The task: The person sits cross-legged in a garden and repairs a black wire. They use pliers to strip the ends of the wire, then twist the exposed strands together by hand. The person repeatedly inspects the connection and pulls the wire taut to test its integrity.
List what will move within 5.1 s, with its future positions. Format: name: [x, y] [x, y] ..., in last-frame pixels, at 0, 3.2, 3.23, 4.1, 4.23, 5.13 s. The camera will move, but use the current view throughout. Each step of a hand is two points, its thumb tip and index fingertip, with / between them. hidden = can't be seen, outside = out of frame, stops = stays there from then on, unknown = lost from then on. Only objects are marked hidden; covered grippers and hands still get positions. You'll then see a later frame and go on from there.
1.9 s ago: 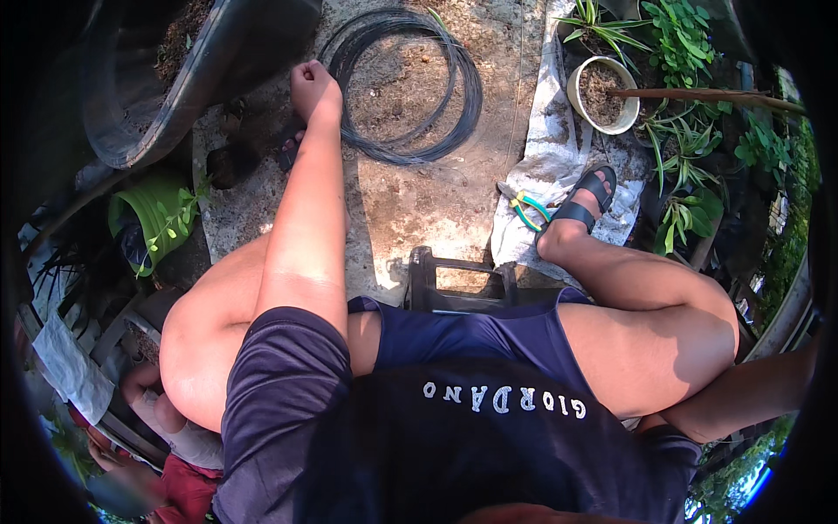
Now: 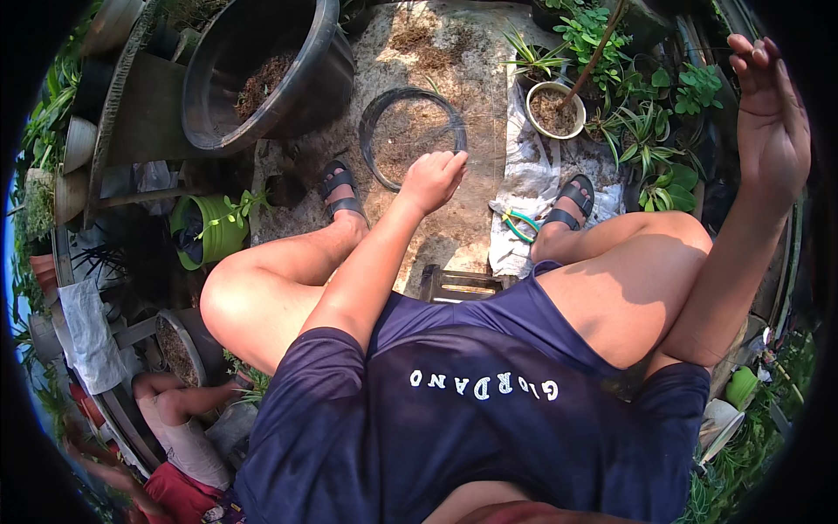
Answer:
thin black wire: [467, 152] [382, 121] [387, 113] [384, 75] [403, 66] [340, 99]
left hand: [461, 171]/[464, 158] [448, 61]/[468, 80] [444, 61]/[466, 81] [343, 52]/[394, 59] [388, 58]/[408, 65] [334, 97]/[334, 104]

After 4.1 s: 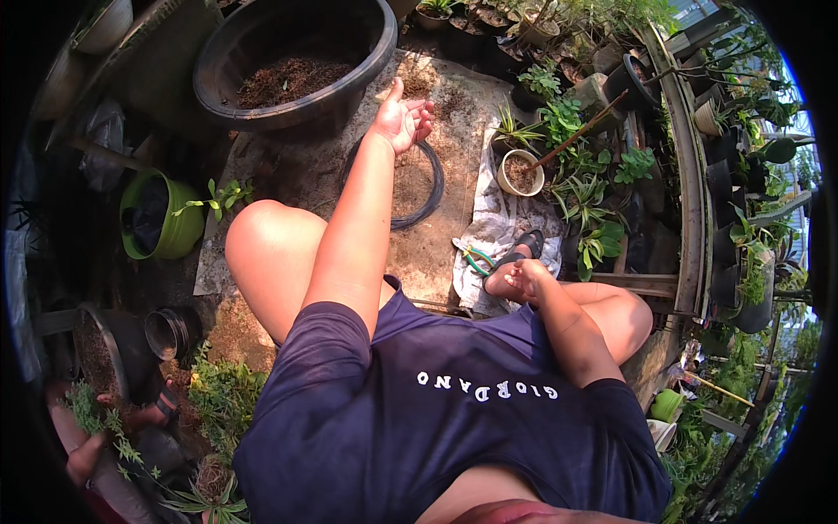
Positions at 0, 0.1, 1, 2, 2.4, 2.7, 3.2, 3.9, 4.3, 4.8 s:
thin black wire: [422, 111] [438, 110] [371, 118] [409, 139] [517, 132] [475, 69] [301, 25] [336, 22] outside hidden
thin light-brown stick: hidden hidden hidden hidden hidden hidden [483, 166] [499, 90] [559, 15] outside
left hand: [398, 79]/[432, 101] [431, 99]/[440, 110] [370, 114]/[362, 121] [403, 142]/[400, 131] [497, 81]/[509, 105] [464, 45]/[471, 64] [298, 14]/[300, 27] [330, 18]/[331, 19] outside unknown
right hand: [496, 277]/[494, 280] [499, 292]/[497, 292] [573, 371]/[561, 350] unknown

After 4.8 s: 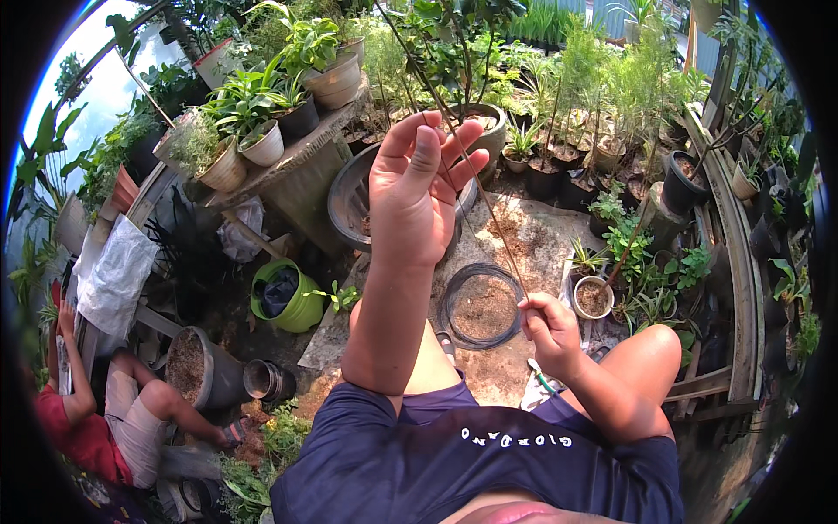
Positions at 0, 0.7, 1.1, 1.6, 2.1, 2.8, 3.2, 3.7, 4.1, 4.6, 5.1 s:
thin black wire: [429, 124] [488, 112] [511, 116] [497, 123] [490, 123] [435, 252] [441, 274] [435, 285] [428, 283] [426, 287] [437, 296]
thin light-brown stick: [458, 144] [494, 171] [507, 185] [500, 196] [506, 180] [432, 249] [438, 271] [431, 281] [425, 280] [421, 283] [433, 293]
left hand: [419, 135]/[430, 118] [466, 132]/[482, 106] [494, 130]/[509, 110] [482, 138]/[497, 123] [482, 136]/[500, 120] [326, 161]/[333, 160] [321, 174]/[326, 176] [311, 178]/[314, 181] [303, 185]/[306, 187] [295, 188]/[300, 190] [303, 180]/[304, 182]
right hand: [530, 314]/[522, 307] [543, 324]/[534, 317] [544, 327]/[534, 322] [540, 330]/[530, 327] [540, 332]/[547, 311] [510, 321]/[499, 320] [516, 324]/[498, 331] [516, 335]/[504, 339] [514, 330]/[501, 331] [516, 337]/[512, 342] [524, 345]/[519, 350]

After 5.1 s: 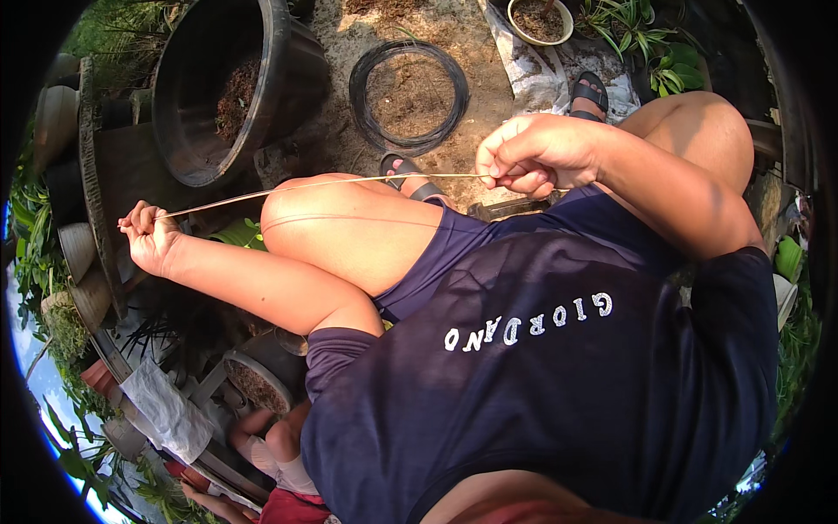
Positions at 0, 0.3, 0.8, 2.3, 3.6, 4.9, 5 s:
thin black wire: [325, 182] [327, 188] [330, 190] [436, 6] outside hidden hidden
thin light-brown stick: [317, 183] [318, 189] [318, 192] [333, 149] outside hidden hidden
left hand: [119, 221]/[120, 223] [119, 222]/[121, 225] [119, 227]/[121, 230] outside/[240, 509] [262, 164]/[266, 150] unknown
right hand: [496, 174]/[493, 186] [504, 179]/[493, 194] [511, 182]/[488, 196] [491, 33]/[477, 25] unknown

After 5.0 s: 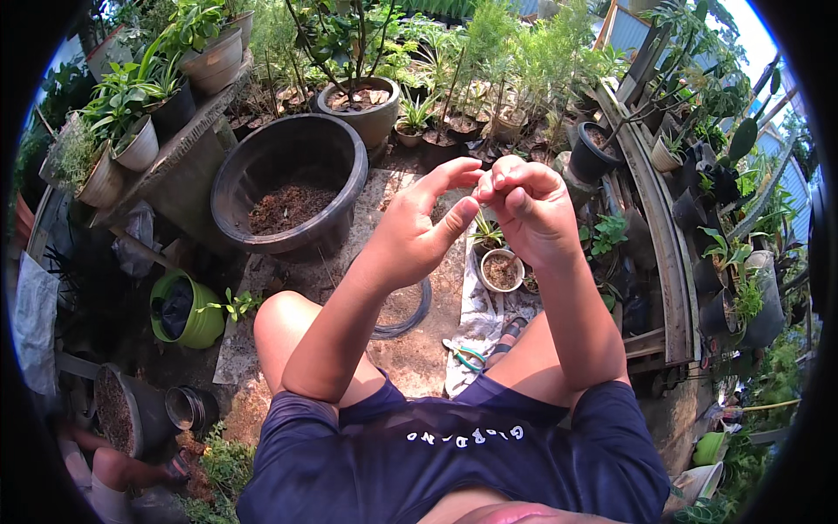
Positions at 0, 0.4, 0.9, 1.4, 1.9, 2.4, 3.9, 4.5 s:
thin black wire: [482, 183] [503, 195] [470, 201] [515, 218] [552, 228] [577, 222] [372, 181] [318, 187]
left hand: [483, 203]/[476, 166] [469, 220]/[464, 224] [462, 216]/[463, 228] [473, 248]/[472, 258] [475, 268]/[466, 280] [467, 281]/[456, 285] [259, 45]/[299, 61] [116, 88]/[160, 84]
right hand: [521, 198]/[512, 180] [595, 151]/[586, 128] [544, 167]/[512, 144] [621, 149]/[606, 147] [675, 161]/[664, 159] [713, 199]/[692, 175] [395, 235]/[390, 212] [404, 252]/[399, 246]

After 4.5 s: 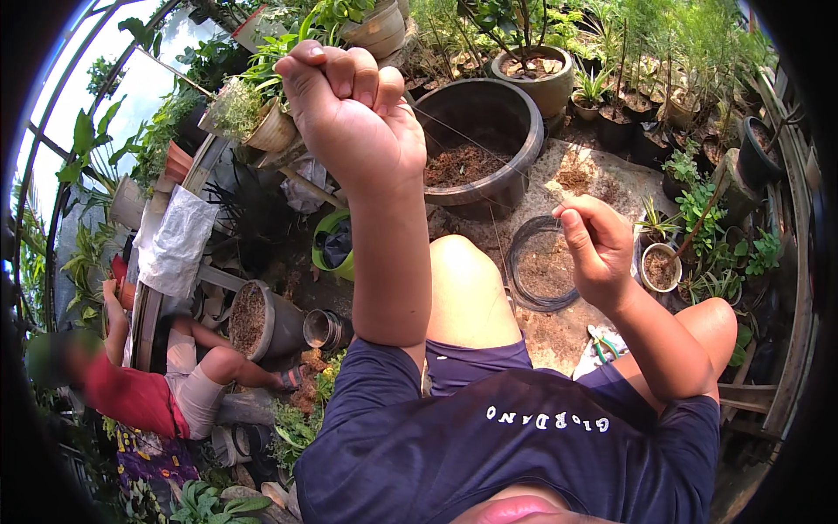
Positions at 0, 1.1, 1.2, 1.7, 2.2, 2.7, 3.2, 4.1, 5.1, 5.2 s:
thin black wire: [478, 144] [432, 177] [419, 191] [414, 192] [401, 222] [384, 231] [432, 228] [452, 212] [449, 218] [457, 219]
left hand: [278, 62]/[321, 58] [149, 57]/[155, 79] [163, 49]/[172, 65] [165, 51]/[176, 65] [133, 111]/[135, 133] [85, 160]/[90, 192] [268, 152]/[282, 156] [365, 134]/[381, 136] [350, 141]/[363, 144] [349, 141]/[365, 144]
right hand: [560, 218]/[556, 212] [551, 224]/[550, 229] [564, 200]/[560, 204] [513, 247]/[507, 237] [531, 258]/[524, 249] [506, 262]/[504, 257] [581, 278]/[599, 288] [577, 290]/[589, 304] [574, 298]/[578, 278] [574, 298]/[576, 280]

